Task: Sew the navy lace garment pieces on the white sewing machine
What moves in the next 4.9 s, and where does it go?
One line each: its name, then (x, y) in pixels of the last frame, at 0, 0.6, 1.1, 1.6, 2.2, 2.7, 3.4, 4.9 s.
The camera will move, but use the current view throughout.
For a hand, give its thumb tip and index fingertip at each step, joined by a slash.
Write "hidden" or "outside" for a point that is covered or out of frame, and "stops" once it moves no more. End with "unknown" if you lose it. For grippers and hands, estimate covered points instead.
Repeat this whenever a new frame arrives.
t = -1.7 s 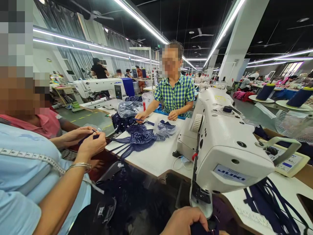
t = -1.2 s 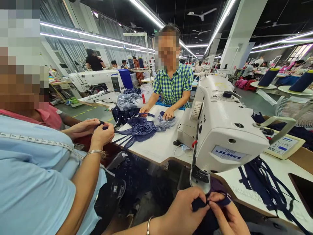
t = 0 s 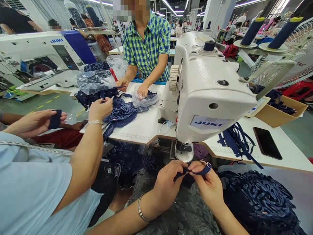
navy lace bra: (189, 176) (188, 168) (191, 162) (192, 161) (193, 166) (190, 177) (190, 174) (186, 167)
left hand: (181, 171)/(182, 177) (182, 174)/(190, 165) (180, 167)/(190, 161) (187, 162)/(189, 152) (192, 172)/(193, 164) (189, 172)/(188, 171) (187, 170)/(189, 169) (183, 160)/(184, 154)
right hand: (192, 171)/(192, 174) (189, 155)/(190, 156) (193, 144)/(192, 145) (191, 139)/(187, 135) (192, 158)/(197, 164) (192, 167)/(193, 174) (191, 164)/(191, 169) (189, 156)/(190, 159)

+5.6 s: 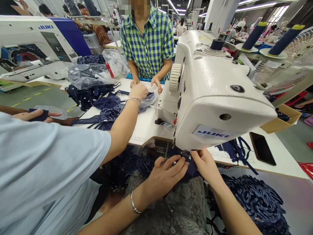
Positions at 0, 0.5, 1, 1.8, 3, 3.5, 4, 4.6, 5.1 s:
navy lace bra: (188, 167) (190, 167) (190, 167) (191, 167) (180, 158) (171, 183) (190, 182) (187, 183) (185, 197)
left hand: (178, 171)/(187, 165) (184, 168)/(186, 156) (184, 167)/(187, 154) (184, 166)/(186, 155) (185, 170)/(185, 159) (137, 167)/(142, 164) (187, 184)/(181, 180) (181, 187)/(179, 182) (186, 189)/(183, 183)
right hand: (192, 147)/(190, 147) (188, 140)/(186, 136) (188, 140)/(186, 140) (189, 141)/(186, 143) unknown

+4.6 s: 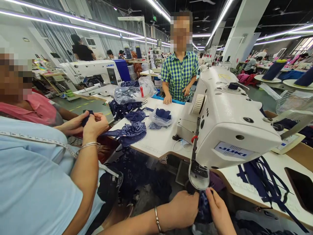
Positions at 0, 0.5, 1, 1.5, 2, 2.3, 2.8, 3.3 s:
navy lace bra: (203, 209) (204, 218) (204, 198) (204, 192) stops
left hand: (196, 211)/(194, 206) (205, 209)/(201, 204) (198, 188)/(206, 184) (194, 180)/(204, 174) (194, 178)/(203, 172) stops
right hand: (205, 189)/(200, 190) (203, 203)/(197, 193) (210, 184)/(206, 173) (210, 167)/(213, 171) (209, 165)/(207, 163) (209, 165)/(208, 166) stops

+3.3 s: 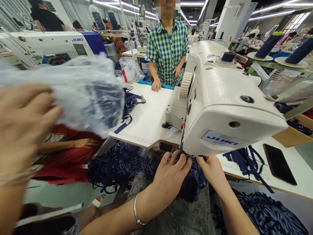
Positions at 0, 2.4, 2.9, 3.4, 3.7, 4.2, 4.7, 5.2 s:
navy lace bra: (193, 179) hidden hidden (193, 201) (192, 203) (186, 182) (192, 181) (191, 178)
navy lace bra: (128, 103) (99, 103) (129, 155) (140, 169) stops
left hand: (182, 166)/(190, 159) (91, 100)/(96, 101) (134, 153)/(134, 152) (164, 187)/(163, 188) (193, 211)/(179, 196) (183, 170)/(180, 164) (184, 189)/(193, 175) (184, 179)/(191, 168)

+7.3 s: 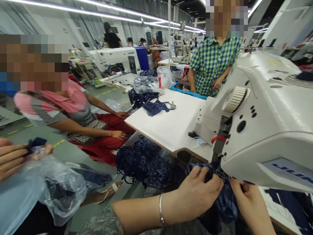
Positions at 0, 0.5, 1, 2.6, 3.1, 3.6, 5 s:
navy lace bra: (223, 196) (221, 193) outside (216, 179) (216, 182) (213, 196) (211, 192)
left hand: (214, 191)/(222, 179) (217, 196)/(222, 184) outside/(245, 220) (229, 216)/(219, 190) (216, 195)/(220, 193) (219, 190)/(226, 189) (222, 188)/(225, 190)

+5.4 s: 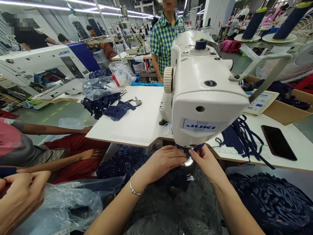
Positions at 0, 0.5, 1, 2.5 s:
navy lace bra: (180, 170) (182, 169) (187, 172) (186, 176)
left hand: (183, 164)/(188, 160) (186, 164)/(188, 155) (189, 163)/(190, 153) (189, 167)/(189, 154)
right hand: (190, 149)/(191, 146) (190, 139)/(187, 133) (191, 137)/(187, 137) unknown

